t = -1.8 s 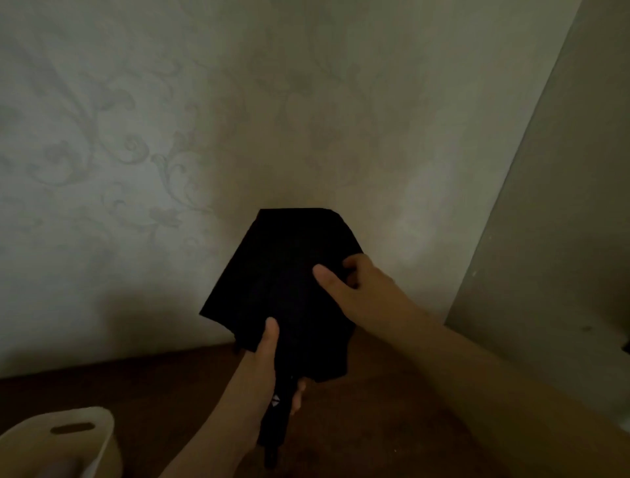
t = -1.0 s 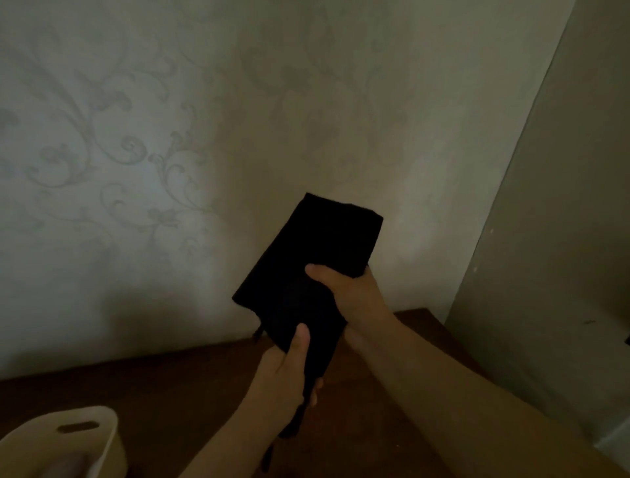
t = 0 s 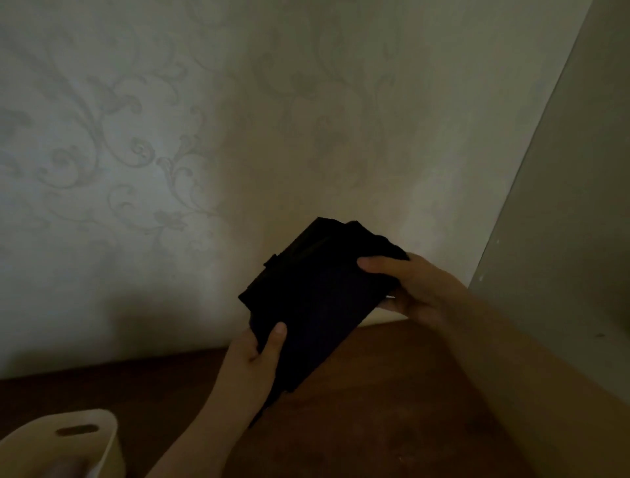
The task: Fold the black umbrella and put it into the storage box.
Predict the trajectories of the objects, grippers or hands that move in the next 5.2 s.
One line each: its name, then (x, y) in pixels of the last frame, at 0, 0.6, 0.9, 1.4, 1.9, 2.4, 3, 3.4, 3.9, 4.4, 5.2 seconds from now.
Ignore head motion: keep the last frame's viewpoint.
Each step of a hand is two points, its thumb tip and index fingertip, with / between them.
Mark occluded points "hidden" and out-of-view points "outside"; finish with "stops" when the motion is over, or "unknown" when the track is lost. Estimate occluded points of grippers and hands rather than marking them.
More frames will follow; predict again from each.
black folding umbrella: (313, 306) (307, 324) (310, 343) (313, 359) (307, 405) (306, 447) (305, 447) (305, 446) (306, 421) (332, 331) (356, 328)
left hand: (282, 317)/(294, 330) (284, 344)/(292, 326) (289, 355)/(298, 345) (286, 350)/(273, 381) (287, 402)/(276, 392) (284, 458)/(282, 449) (287, 451)/(274, 462) (278, 439)/(268, 441) (284, 430)/(284, 436) (312, 339)/(301, 357) (352, 349)/(350, 352)
right hand: (356, 267)/(356, 254) (363, 307)/(358, 304) (361, 312)/(358, 306) (363, 320)/(359, 324) (356, 392)/(359, 395) (349, 437)/(354, 434) (334, 442)/(341, 427) (334, 437)/(342, 435) (338, 402)/(344, 401) (364, 308)/(377, 309) (369, 283)/(372, 280)

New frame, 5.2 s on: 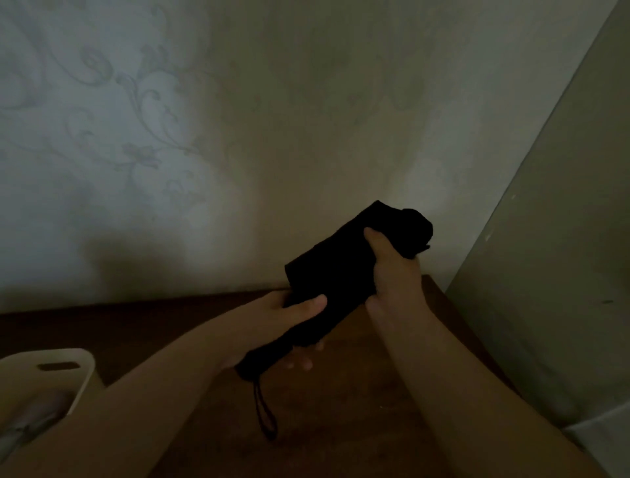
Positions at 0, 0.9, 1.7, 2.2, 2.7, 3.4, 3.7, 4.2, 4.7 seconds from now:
black folding umbrella: (340, 281) (339, 280) (349, 296) (335, 291) (330, 301) (305, 281) (296, 281) (283, 282) (270, 291)
left hand: (329, 303)/(330, 305) (333, 277)/(345, 324) (328, 259)/(329, 270) (314, 266)/(303, 279) (319, 273)/(324, 288) (323, 288)/(331, 274) (312, 286)/(311, 270) (300, 276)/(302, 270) (286, 278)/(286, 264)
right hand: (358, 232)/(364, 230) (353, 213)/(352, 216) (360, 226)/(365, 235) (350, 226)/(350, 231) (340, 229)/(341, 233) (352, 247)/(318, 248) (337, 288)/(332, 274) (339, 295)/(330, 285) (351, 330)/(324, 318)

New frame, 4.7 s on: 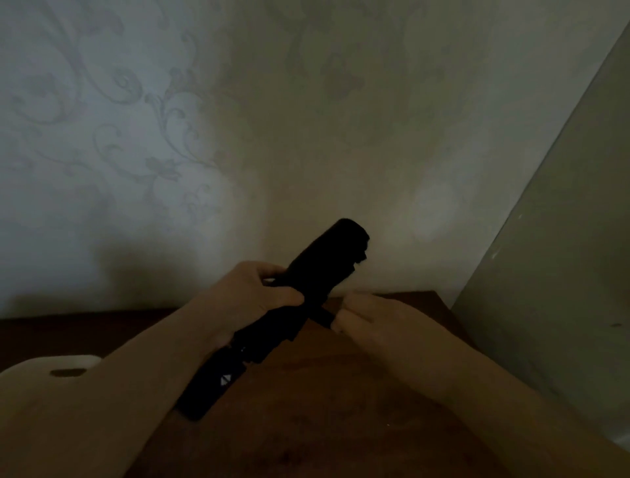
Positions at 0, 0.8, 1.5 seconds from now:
black folding umbrella: (287, 306) (289, 336) (2, 471)
left hand: (304, 294)/(303, 279) (314, 309)/(303, 296) (36, 411)/(32, 409)
right hand: (365, 347)/(341, 334) (297, 301)/(329, 312) (80, 463)/(46, 444)

